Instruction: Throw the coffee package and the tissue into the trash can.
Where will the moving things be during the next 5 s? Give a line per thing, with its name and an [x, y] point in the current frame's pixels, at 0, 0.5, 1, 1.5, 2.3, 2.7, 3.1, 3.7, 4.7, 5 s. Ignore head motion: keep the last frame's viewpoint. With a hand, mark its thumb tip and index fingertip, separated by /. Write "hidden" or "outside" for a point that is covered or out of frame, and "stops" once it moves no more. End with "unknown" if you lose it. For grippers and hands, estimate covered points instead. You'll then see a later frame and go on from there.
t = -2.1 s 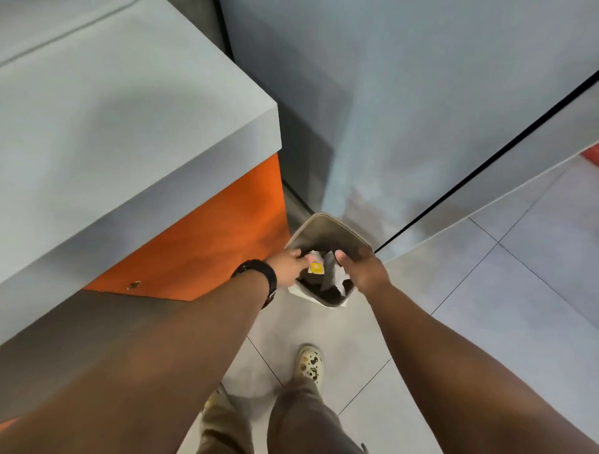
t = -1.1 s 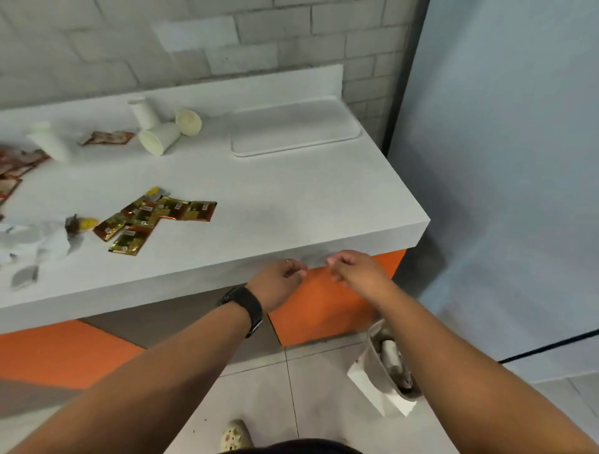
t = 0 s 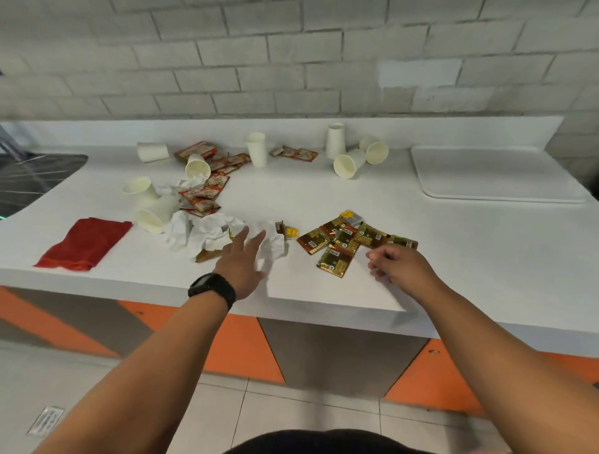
crumpled white tissue: [269, 243] [259, 242] [254, 244] [265, 251] [482, 271] outside outside outside outside hidden
gold and red coffee packet: [339, 253] [332, 255] [339, 243] [349, 239] [545, 292] outside outside outside hidden hidden
left hand: [263, 270]/[261, 231] [253, 261]/[264, 246] [248, 268]/[254, 252] [255, 260]/[258, 253] [460, 283]/[468, 289] outside outside outside [552, 349]/[537, 336] [415, 281]/[411, 274]
right hand: [372, 255]/[367, 259] [324, 265]/[332, 246] [340, 258]/[332, 253] [346, 237]/[343, 238] [552, 290]/[548, 281] outside outside outside [579, 355]/[571, 352] [468, 299]/[460, 296]

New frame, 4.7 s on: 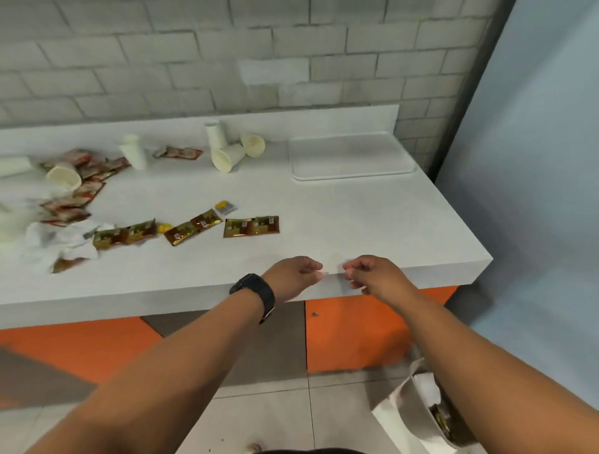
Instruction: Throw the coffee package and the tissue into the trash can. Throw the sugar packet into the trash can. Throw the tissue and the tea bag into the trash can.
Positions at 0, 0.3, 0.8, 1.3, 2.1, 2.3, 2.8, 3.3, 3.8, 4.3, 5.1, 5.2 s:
gold and red coffee packet: [193, 227] [193, 227] [176, 213] [185, 229] [225, 219] [282, 244] [393, 342] [431, 371] hidden hidden hidden hidden
gold and red coffee packet: [251, 227] [251, 227] [247, 222] [248, 228] [297, 235] [325, 244] [431, 375] [440, 383] hidden hidden hidden hidden
left hand: [321, 269]/[320, 263] [217, 241]/[222, 236] [160, 222]/[156, 210] [164, 235]/[157, 217] [206, 223]/[203, 234] [275, 230]/[276, 231] [403, 329]/[405, 331] [422, 343]/[416, 332] [383, 299]/[377, 292] [266, 253]/[269, 248] [103, 244]/[110, 240] [101, 242]/[107, 238]
right hand: [345, 269]/[340, 268] [265, 246]/[261, 245] [217, 223]/[218, 221] [226, 223]/[229, 218] [294, 247]/[288, 242] [320, 261]/[319, 251] [437, 380]/[436, 373] [459, 385]/[452, 381] [398, 312]/[398, 314] [288, 252]/[282, 254] [170, 224]/[167, 226] [174, 216]/[173, 219]

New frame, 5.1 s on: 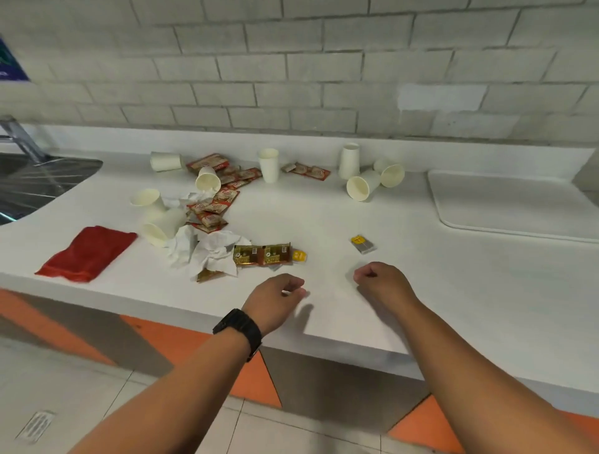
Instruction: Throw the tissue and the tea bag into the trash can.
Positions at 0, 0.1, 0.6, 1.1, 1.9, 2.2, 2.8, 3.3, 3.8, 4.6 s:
gold and red coffee packet: [263, 255] [263, 255] [269, 253] [281, 252] [394, 294] [509, 373] outside outside outside hidden
tea bag with yellow tag: [362, 243] [362, 243] [354, 241] [344, 254] [442, 322] outside hidden hidden hidden hidden
left hand: [304, 287]/[304, 281] [301, 283]/[300, 277] [282, 256]/[276, 244] [272, 246]/[269, 236] [394, 282]/[390, 285] [542, 375]/[537, 378] outside outside outside [340, 307]/[341, 300]
right hand: [358, 277]/[356, 279] [360, 267]/[359, 270] [351, 240]/[359, 238] [339, 263]/[343, 254] [428, 314]/[438, 312] [594, 451]/outside outside outside outside [384, 326]/[383, 321]

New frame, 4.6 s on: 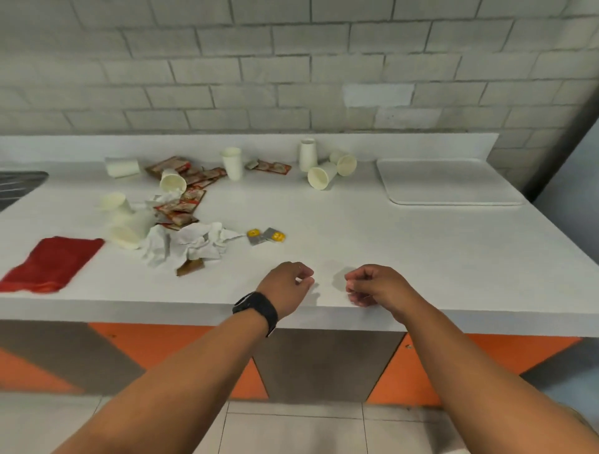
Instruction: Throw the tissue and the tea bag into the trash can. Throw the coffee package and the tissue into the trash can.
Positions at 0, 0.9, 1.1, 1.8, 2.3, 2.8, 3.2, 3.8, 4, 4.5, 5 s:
large crumpled white tissue: [201, 242] [201, 242] [201, 242] [201, 227] [228, 229] [266, 236] [324, 258] [532, 381] [596, 425] outside outside
pair of tea bags with yellow tags: [266, 236] [266, 236] [266, 236] [249, 234] [269, 242] [308, 250] [351, 275] [532, 400] outside hidden hidden
left hand: [311, 276]/[312, 271] [192, 258]/[182, 242] [197, 253]/[184, 236] [176, 231]/[170, 233] [228, 236]/[226, 238] [262, 244]/[263, 251] [323, 265]/[320, 238] [527, 376]/[523, 361] [584, 420]/[577, 403] [597, 436]/[565, 402] [564, 390]/[555, 381]
right hand: [349, 286]/[348, 283] [262, 261]/[260, 256] [264, 244]/[262, 242] [249, 235]/[251, 234] [282, 240]/[276, 242] [305, 243]/[302, 241] [347, 264]/[345, 261] [543, 393]/[537, 388] outside outside [597, 413]/[591, 413]

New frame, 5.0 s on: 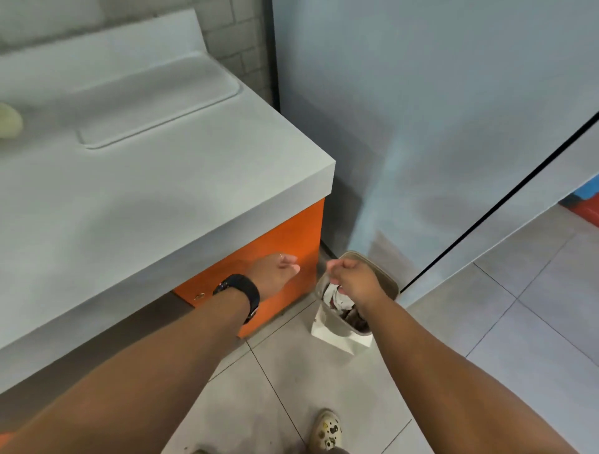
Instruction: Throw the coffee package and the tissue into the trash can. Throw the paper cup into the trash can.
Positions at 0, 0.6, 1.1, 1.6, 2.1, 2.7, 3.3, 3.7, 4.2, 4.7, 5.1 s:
gold and red coffee packet: outside outside outside outside outside outside outside outside outside [12, 297] [247, 287]
small crumpled white tissue: outside outside outside outside outside outside outside outside outside [47, 266] [224, 248]
left hand: [298, 265]/[297, 258] [82, 279]/[92, 270] outside outside outside outside outside outside outside outside [185, 266]/[194, 249]
right hand: [329, 264]/[325, 268] [120, 258]/[102, 263] outside outside outside outside outside outside outside outside [237, 288]/[243, 269]

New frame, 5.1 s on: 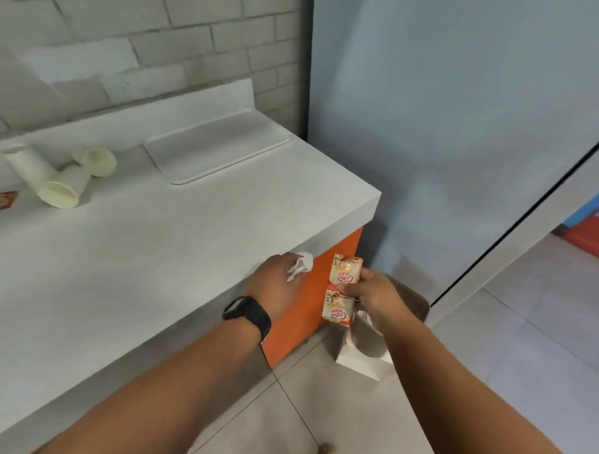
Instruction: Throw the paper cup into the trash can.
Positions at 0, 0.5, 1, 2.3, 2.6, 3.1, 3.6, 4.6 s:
gold and red coffee packet: [342, 290] [414, 323] [406, 312] hidden hidden hidden hidden hidden
small crumpled white tissue: [300, 265] [366, 301] [388, 311] [388, 311] hidden hidden hidden hidden
left hand: [299, 270]/[300, 259] [378, 298]/[378, 293] [398, 305]/[386, 285] [59, 338]/[72, 331] outside outside outside outside
right hand: [336, 290]/[336, 276] [410, 321]/[416, 316] [410, 310]/[406, 304] [125, 309]/[121, 316] [3, 365]/outside outside outside outside

